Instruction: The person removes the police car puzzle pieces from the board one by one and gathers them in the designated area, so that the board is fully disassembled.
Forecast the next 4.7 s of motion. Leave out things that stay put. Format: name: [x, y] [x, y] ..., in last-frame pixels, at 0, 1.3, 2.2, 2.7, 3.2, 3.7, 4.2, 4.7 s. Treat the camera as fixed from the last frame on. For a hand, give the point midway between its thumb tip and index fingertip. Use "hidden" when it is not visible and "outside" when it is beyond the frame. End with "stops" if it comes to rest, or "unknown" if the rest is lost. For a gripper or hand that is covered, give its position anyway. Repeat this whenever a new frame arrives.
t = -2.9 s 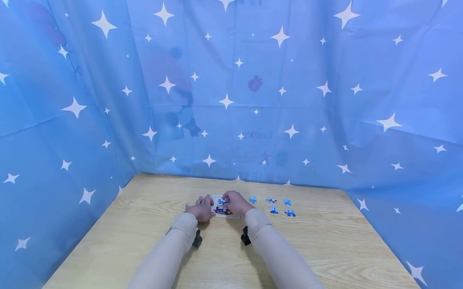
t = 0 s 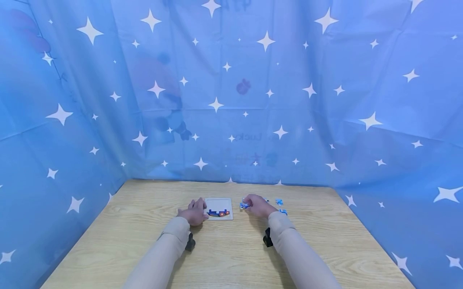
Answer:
right hand: [250, 207] [254, 211] [233, 214] stops

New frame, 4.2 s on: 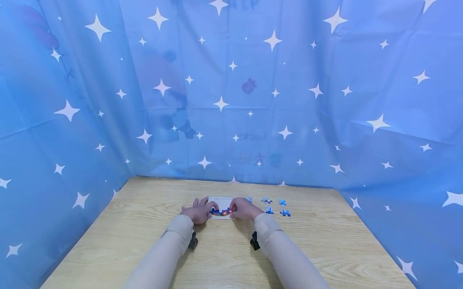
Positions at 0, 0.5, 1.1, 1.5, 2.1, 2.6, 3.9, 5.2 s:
red, orange and blue corner puzzle piece: [229, 211] [229, 211] [229, 211] [229, 211] [234, 210] [237, 211] [247, 212] [262, 212]
right hand: [236, 215] [236, 215] [235, 214] [236, 213] [241, 213] [244, 214] [254, 217] [269, 217]

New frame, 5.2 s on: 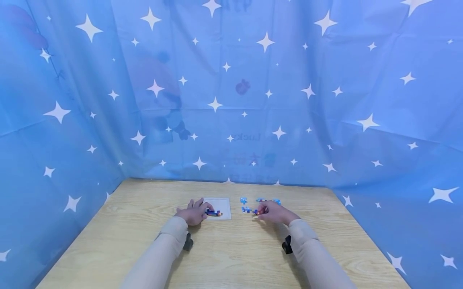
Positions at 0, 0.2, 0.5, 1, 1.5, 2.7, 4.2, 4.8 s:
red, orange and blue corner puzzle piece: [257, 212] [260, 213] [266, 213] [278, 214] [283, 218] stops
right hand: [264, 217] [267, 218] [273, 217] [284, 219] [289, 223] [291, 224] [283, 214] [250, 207]

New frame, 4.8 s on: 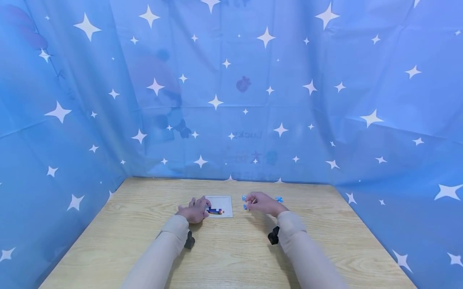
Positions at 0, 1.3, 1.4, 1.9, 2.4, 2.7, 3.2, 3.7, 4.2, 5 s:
right hand: [251, 205] [225, 212] [225, 212] [225, 213] [224, 213] [225, 212] [225, 213] [225, 212] [225, 213] [229, 211]

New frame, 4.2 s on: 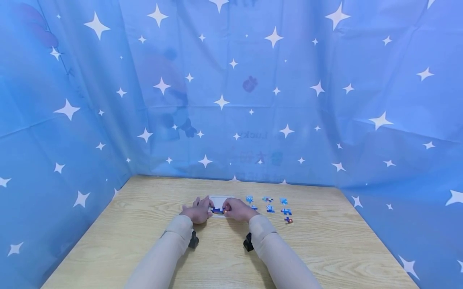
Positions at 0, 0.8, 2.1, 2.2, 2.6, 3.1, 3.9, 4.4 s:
dark blue edge puzzle piece with orange tab: [221, 210] [224, 211] [232, 213] [233, 213] [238, 212] [246, 210] [255, 211] [260, 213]
right hand: [229, 213] [233, 212] [242, 215] [243, 215] [247, 214] [255, 213] [264, 214] [270, 216]

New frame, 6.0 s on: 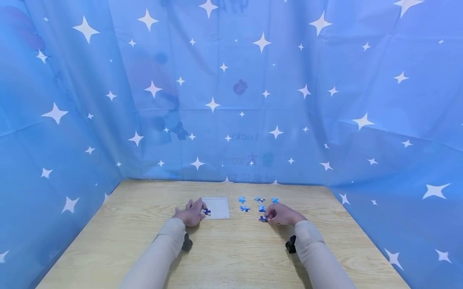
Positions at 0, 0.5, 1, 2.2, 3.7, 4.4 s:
right hand: [273, 221] [272, 219] [247, 217] [215, 213] [214, 214] [219, 210]

